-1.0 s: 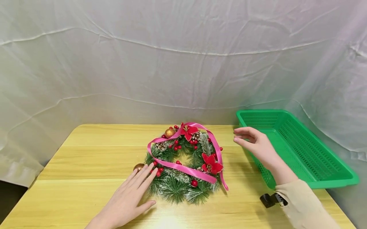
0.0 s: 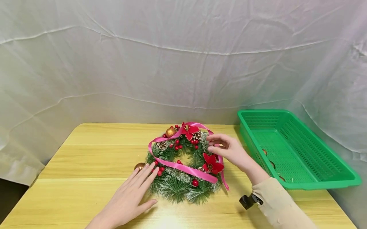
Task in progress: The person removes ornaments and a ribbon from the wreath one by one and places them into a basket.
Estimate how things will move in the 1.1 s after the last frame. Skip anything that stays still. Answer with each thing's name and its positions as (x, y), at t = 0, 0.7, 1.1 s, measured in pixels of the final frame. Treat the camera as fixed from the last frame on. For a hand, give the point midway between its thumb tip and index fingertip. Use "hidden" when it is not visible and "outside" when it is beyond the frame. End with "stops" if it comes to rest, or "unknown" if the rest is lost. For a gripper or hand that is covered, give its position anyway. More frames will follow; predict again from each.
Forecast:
right hand: (209, 143) (193, 137) (183, 130)

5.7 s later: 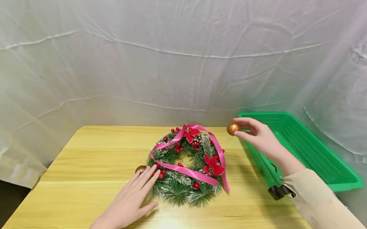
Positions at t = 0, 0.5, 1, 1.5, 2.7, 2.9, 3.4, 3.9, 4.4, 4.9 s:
glittery gold ball ornament: (233, 128) (257, 127) (274, 128) (276, 137) (262, 149) stops
right hand: (235, 126) (259, 124) (277, 126) (280, 136) (279, 147) (276, 146) (267, 141) (246, 132) (222, 127) (210, 125)

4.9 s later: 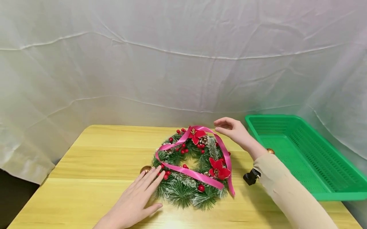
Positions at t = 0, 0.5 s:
right hand: (216, 127) (208, 128)

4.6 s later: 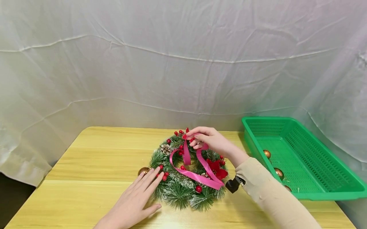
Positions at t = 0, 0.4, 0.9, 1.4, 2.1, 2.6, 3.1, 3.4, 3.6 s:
pink satin ribbon: (190, 142) (188, 149) (183, 163) (182, 164) (181, 163) (184, 155) (194, 140) (202, 128) (208, 123)
right hand: (191, 135) (186, 142) (181, 153) (177, 167) (177, 168) (182, 155) (194, 138) (203, 126) (209, 120)

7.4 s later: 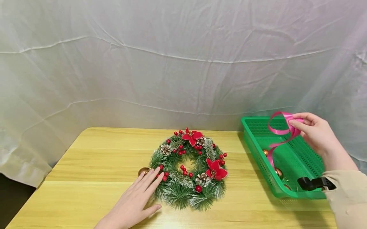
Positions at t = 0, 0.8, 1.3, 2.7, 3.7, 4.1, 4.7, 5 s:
pink satin ribbon: (287, 125) (277, 141) (295, 172) stops
right hand: (290, 120) (280, 131) (277, 132) (217, 173) (213, 178) (213, 178) unknown

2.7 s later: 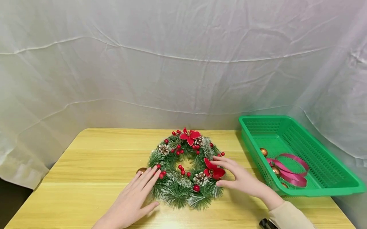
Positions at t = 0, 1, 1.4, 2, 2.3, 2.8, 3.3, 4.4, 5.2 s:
shiny copper ball ornament: (142, 172) (142, 172) (142, 172) (141, 173) (141, 173) (142, 166) (146, 156) (181, 136) (200, 132)
left hand: (161, 187) (145, 170) (144, 167) (145, 173) (145, 173) (146, 166) (149, 156) (183, 136) (202, 132)

